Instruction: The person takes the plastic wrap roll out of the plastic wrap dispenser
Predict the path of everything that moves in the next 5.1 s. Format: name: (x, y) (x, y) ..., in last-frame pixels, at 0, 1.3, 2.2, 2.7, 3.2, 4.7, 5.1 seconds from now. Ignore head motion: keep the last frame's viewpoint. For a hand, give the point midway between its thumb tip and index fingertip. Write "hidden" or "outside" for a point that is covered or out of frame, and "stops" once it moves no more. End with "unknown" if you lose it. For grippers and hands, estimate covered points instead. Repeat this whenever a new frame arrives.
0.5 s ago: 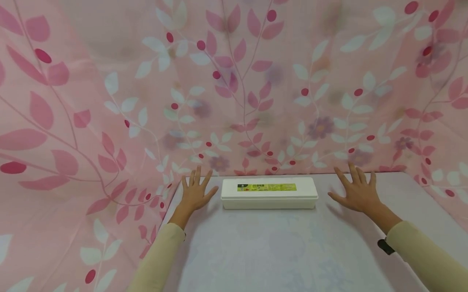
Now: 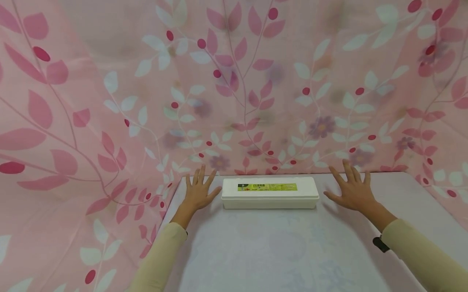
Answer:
left hand: (216, 180) (232, 183) (238, 187) (237, 189) stops
right hand: (328, 181) (320, 174) (298, 183) (295, 186) stops

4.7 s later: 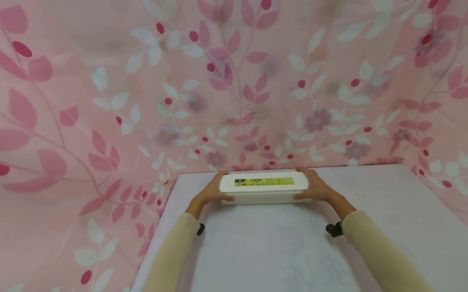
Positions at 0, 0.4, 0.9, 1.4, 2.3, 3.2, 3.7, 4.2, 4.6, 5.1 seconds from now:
white dispenser lid with green label: (265, 182) (265, 183) (264, 182) (263, 180) (259, 187) (262, 201) (261, 206) (260, 211) (260, 211) (260, 214)
left hand: (230, 186) (230, 186) (229, 185) (226, 183) (222, 190) (224, 205) (224, 208) (223, 212) (223, 214) (221, 217)
right hand: (294, 183) (294, 183) (295, 182) (294, 180) (293, 187) (295, 202) (294, 207) (293, 213) (294, 213) (296, 215)

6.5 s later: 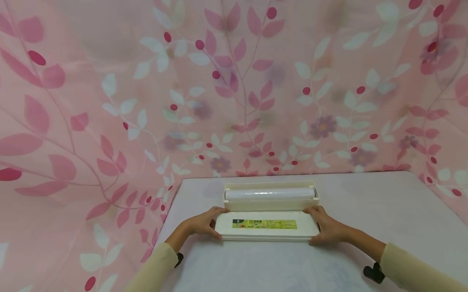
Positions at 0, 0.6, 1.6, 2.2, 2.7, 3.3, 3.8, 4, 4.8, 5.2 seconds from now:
left hand: (224, 225) (224, 226) (224, 226) (214, 222) (211, 204) (211, 195) (213, 192) (213, 191) (224, 186) unknown
right hand: (304, 227) (304, 227) (305, 228) (313, 226) (321, 200) (324, 190) (320, 192) (320, 191) (302, 189) (298, 188)

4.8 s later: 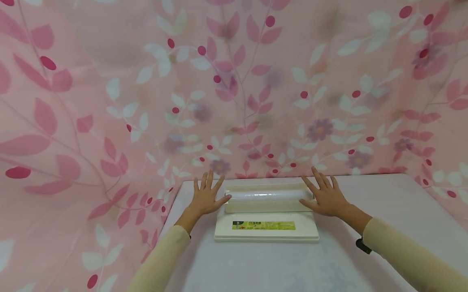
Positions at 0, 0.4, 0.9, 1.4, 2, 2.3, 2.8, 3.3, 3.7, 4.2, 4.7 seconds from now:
right hand: (301, 190) (297, 189) (290, 188) (283, 187) (279, 187) (277, 187) (275, 194) (272, 196) stops

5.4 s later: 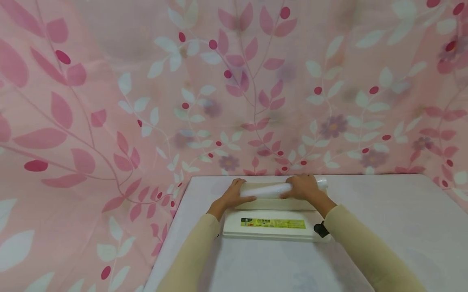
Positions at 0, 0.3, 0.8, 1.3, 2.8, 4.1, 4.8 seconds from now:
plastic wrap roll: (282, 189) (283, 184) (292, 182) (303, 178) (316, 178) (341, 193) (342, 203)
right hand: (283, 193) (284, 186) (291, 181) (300, 180) (314, 177) (339, 188) (343, 196)

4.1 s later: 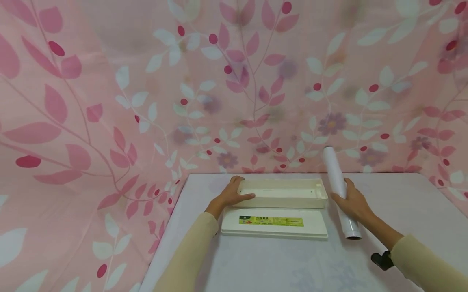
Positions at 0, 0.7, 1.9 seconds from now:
plastic wrap roll: (340, 191) (341, 201) (338, 207)
right hand: (338, 187) (341, 194) (340, 201)

